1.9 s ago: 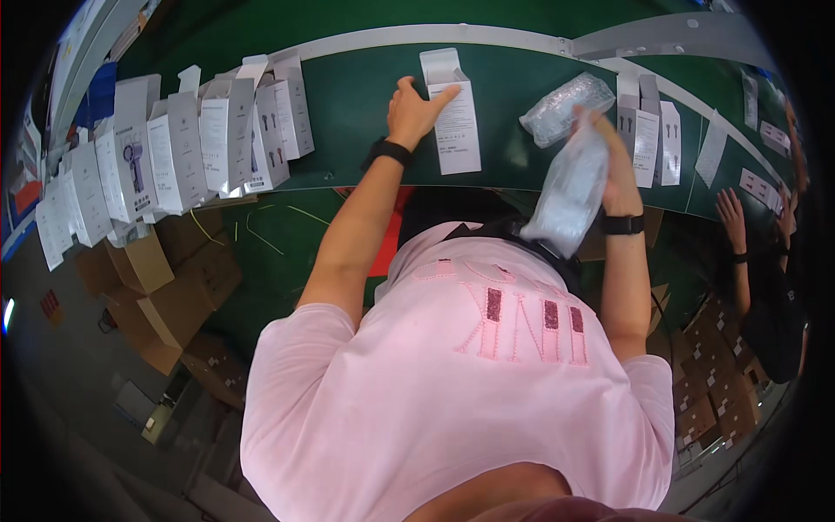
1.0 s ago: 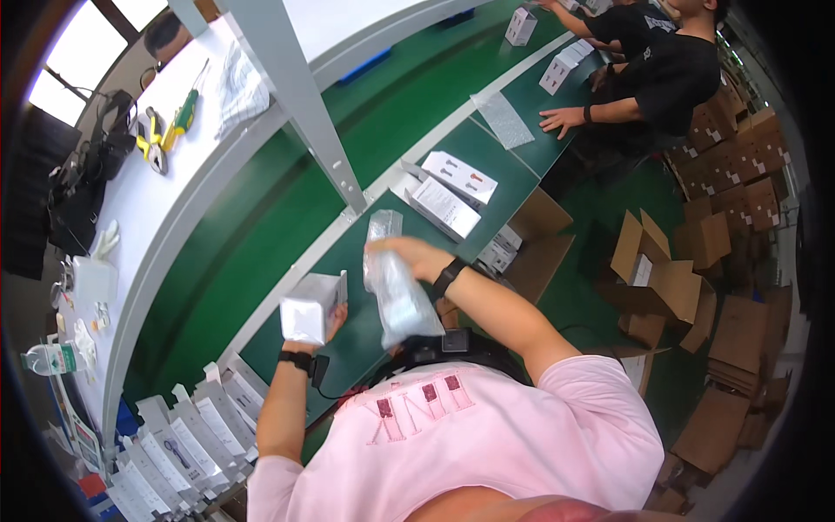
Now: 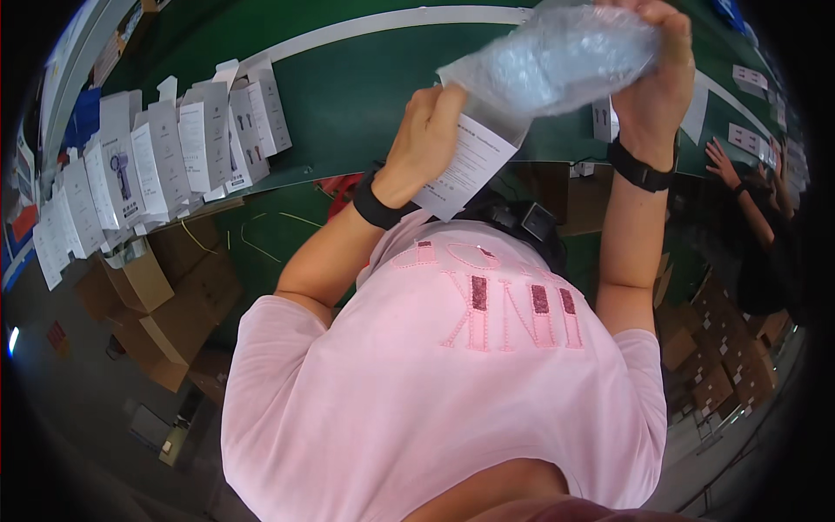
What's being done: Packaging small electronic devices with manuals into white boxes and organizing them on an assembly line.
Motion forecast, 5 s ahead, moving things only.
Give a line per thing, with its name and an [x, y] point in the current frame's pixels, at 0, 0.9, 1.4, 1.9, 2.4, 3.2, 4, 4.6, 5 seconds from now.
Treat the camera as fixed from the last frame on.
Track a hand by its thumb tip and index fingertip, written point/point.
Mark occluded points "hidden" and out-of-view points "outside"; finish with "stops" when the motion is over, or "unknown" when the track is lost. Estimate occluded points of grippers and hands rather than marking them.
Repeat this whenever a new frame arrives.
white product box: [467, 159] [402, 139] [355, 136] [443, 149] [451, 206] [604, 216] [716, 137] [725, 145] [725, 145]
bubble-wrapped device: [564, 61] [418, 73] [357, 89] hidden hidden hidden hidden hidden hidden
small accessory packet: hidden hidden [447, 112] [490, 65] hidden hidden hidden hidden hidden
white product box: [604, 120] [604, 120] [604, 120] [604, 120] [604, 120] [604, 120] [604, 120] [628, 112] [661, 122]
left hand: [463, 94]/[463, 92] [368, 94]/[388, 61] [317, 95]/[330, 82] [403, 37]/[475, 56] [451, 151]/[484, 91] [604, 186]/[620, 134] [584, 132]/[551, 70] [588, 116]/[560, 55] [620, 158]/[611, 76]
right hand: [677, 24]/[665, 24] [418, 133]/[399, 121] [456, 117]/[452, 89] [521, 65]/[465, 21] [506, 194]/[472, 145] [652, 202]/[643, 170] [715, 135]/[730, 142] [616, 70]/[616, 49] [669, 177]/[673, 165]

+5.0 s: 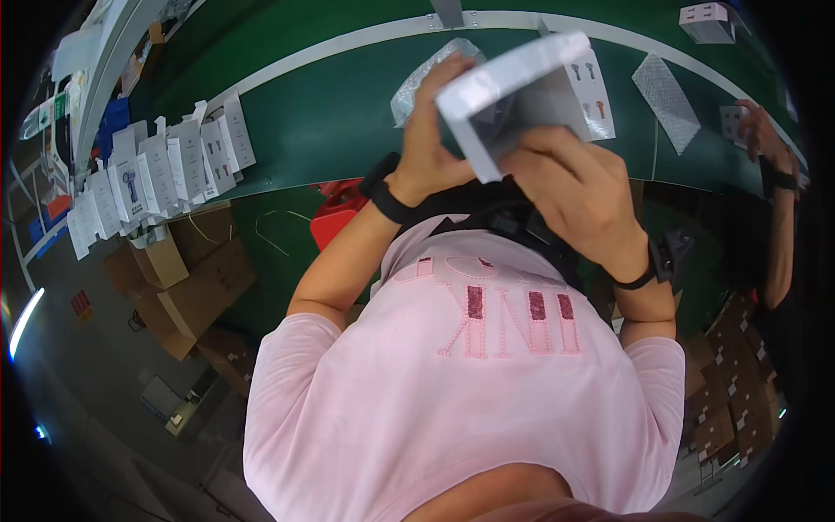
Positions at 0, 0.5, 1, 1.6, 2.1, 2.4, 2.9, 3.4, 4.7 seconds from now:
bubble-wrapped device: [425, 81] [425, 81] [428, 94] [324, 116] [346, 130] [419, 133] [405, 15] [289, 85] [293, 117]
white product box: [515, 104] [333, 103] [334, 142] [232, 145] [232, 145] [232, 145] [258, 156] [192, 202] [209, 183]
small accessory packet: hidden hidden [385, 61] [385, 61] [385, 61] [385, 61] [385, 61] [385, 61] [229, 86]
left hand: [498, 159]/[458, 67] [324, 138]/[321, 76] [326, 143]/[312, 121] [339, 167]/[347, 118] [305, 202]/[354, 135] [358, 131]/[365, 111] [302, 93]/[329, 81] [276, 114]/[319, 119] [246, 109]/[293, 96]
right hand: [529, 175]/[519, 157] [482, 75]/[509, 49] [454, 70]/[459, 64] [345, 147]/[302, 120] [264, 169]/[238, 42] [415, 70]/[413, 60] outside [284, 15]/outside [230, 69]/[231, 47]

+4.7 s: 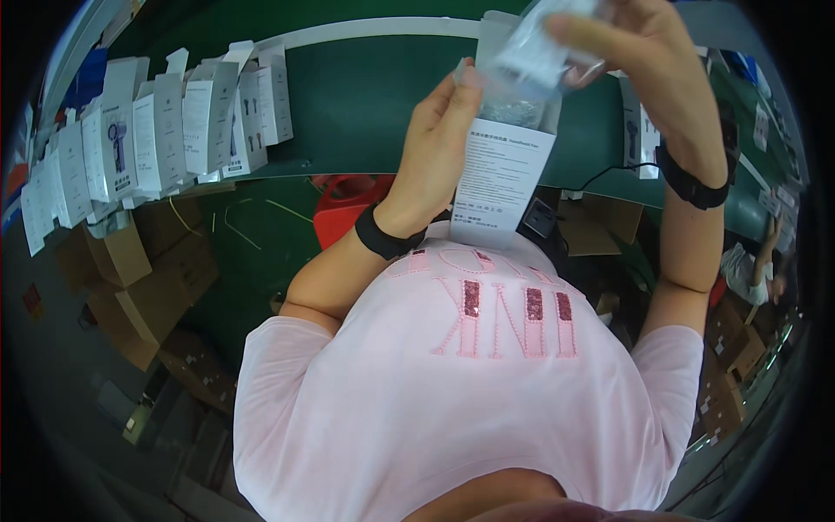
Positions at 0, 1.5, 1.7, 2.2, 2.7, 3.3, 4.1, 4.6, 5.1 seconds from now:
white product box: [501, 172] [643, 244] [648, 232] [717, 189] [729, 193] [729, 193] [729, 193] [729, 193] hidden
white product box: hidden hidden hidden [651, 16] [642, 83] [540, 125] [586, 124] stops
left hand: [467, 71]/[499, 79] [622, 210]/[627, 170] [632, 198]/[634, 163] [658, 42]/outside [652, 122]/[639, 68] [567, 131]/[532, 76] [559, 234]/[567, 204] [561, 252]/[572, 229] [569, 255]/[561, 245]
right hand: [549, 26]/outside [645, 223]/[639, 196] [636, 224]/[645, 189] [706, 184]/[724, 192] [711, 174]/[735, 182] [597, 129]/[608, 98] unknown

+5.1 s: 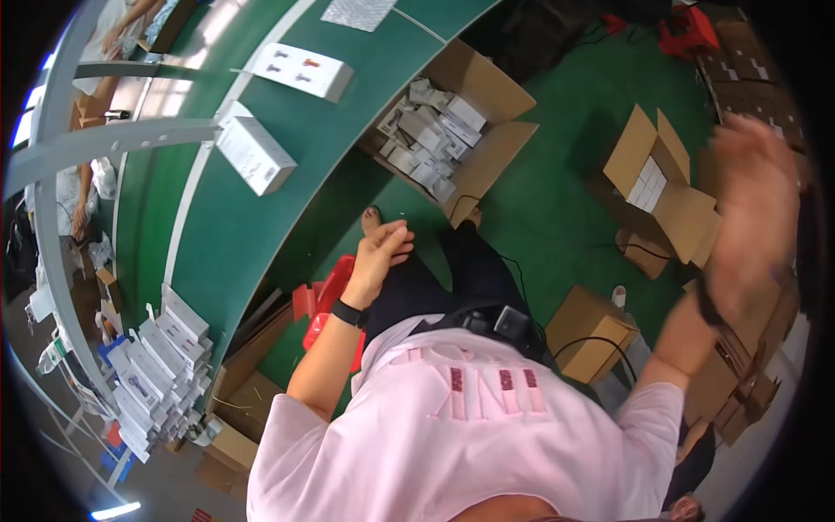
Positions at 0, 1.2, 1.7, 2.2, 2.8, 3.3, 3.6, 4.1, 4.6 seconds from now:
white product box: hidden hidden [408, 120] [414, 93] [457, 159] [266, 215] [208, 257] [225, 241] [240, 227]
white product box: hidden hidden [431, 145] [439, 130] [483, 87] [295, 39] [182, 119] [88, 299] [133, 185]
left hand: [403, 229]/[407, 223] [381, 139]/[371, 149] [420, 124]/[427, 129] [430, 102]/[437, 106] [411, 135]/[468, 134] [226, 205]/[279, 177] [201, 261]/[223, 255] [232, 225]/[243, 201] [242, 246]/[273, 231]
right hand: [753, 145]/[737, 112] [412, 140]/[421, 144] [430, 121]/[436, 127] [436, 103]/[427, 115] [519, 97]/[492, 115] [427, 37]/outside [283, 46]/[220, 25] [144, 208]/[87, 228] [210, 93]/[143, 128]

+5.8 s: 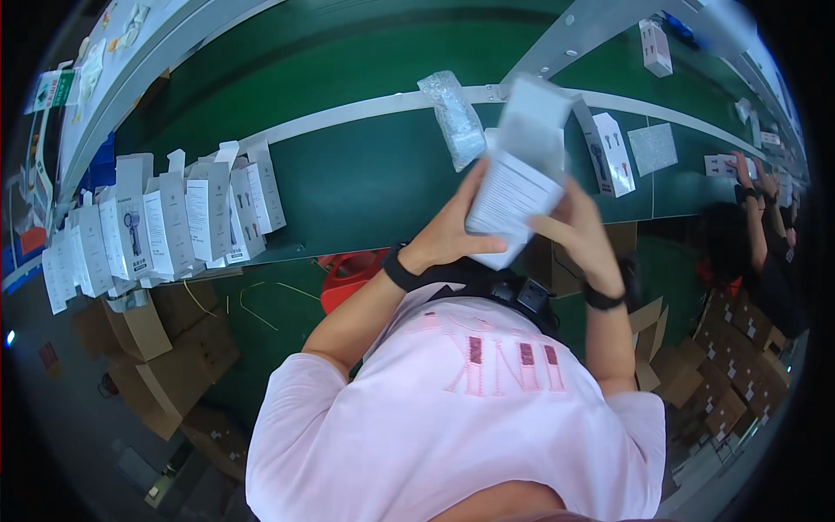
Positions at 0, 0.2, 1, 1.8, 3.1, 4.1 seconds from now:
white product box: [515, 193] [401, 192] [403, 197] [374, 224] [421, 211] [345, 233]
bubble-wrapped device: [454, 120] [454, 120] [493, 149] [450, 226] [425, 114] [350, 208]
small accessory packet: hidden hidden [380, 112] [380, 112] [380, 112] [398, 123]
left hand: [501, 238]/[486, 165] [397, 188]/[419, 187] [414, 207]/[400, 186] [458, 303]/[451, 212] [414, 170]/[404, 167] [302, 215]/[314, 193]
right hand: [532, 217]/[536, 173] [485, 109]/[502, 97] [478, 122]/[490, 69] [487, 289]/[448, 271] [456, 65]/[451, 66] [383, 116]/[397, 89]

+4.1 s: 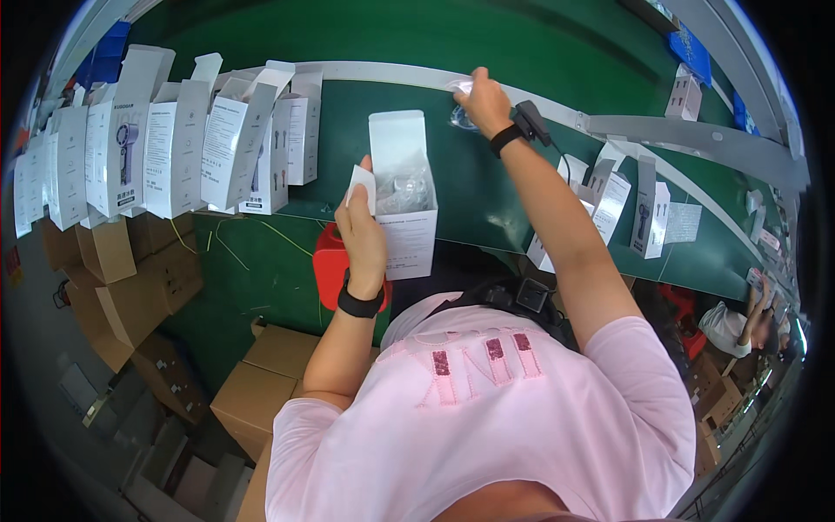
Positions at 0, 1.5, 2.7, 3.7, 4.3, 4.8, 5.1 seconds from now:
white product box: [651, 217] [651, 217] [651, 217] [651, 217] [645, 206] [621, 200] [629, 214]
white product box: [555, 228] [555, 228] [555, 228] [555, 228] [555, 228] [559, 219] [578, 208]
white product box: [406, 224] [586, 327] [619, 320] [735, 268] [735, 268] [735, 268] hidden
white product box: [684, 95] [684, 95] [684, 95] [708, 180] [599, 216] [540, 211] [554, 201]
left hand: [356, 187]/[372, 163] [578, 291]/[605, 256] [623, 299]/[636, 272] [671, 210]/[677, 158] [558, 268]/[547, 224] [542, 262]/[520, 200] [544, 259]/[546, 199]
right hand: [454, 96]/[477, 73] [613, 262]/[599, 233] [616, 317]/[636, 286] [657, 231]/[691, 224] [630, 230]/[653, 216] [601, 225]/[626, 215] [571, 318]/[587, 312]

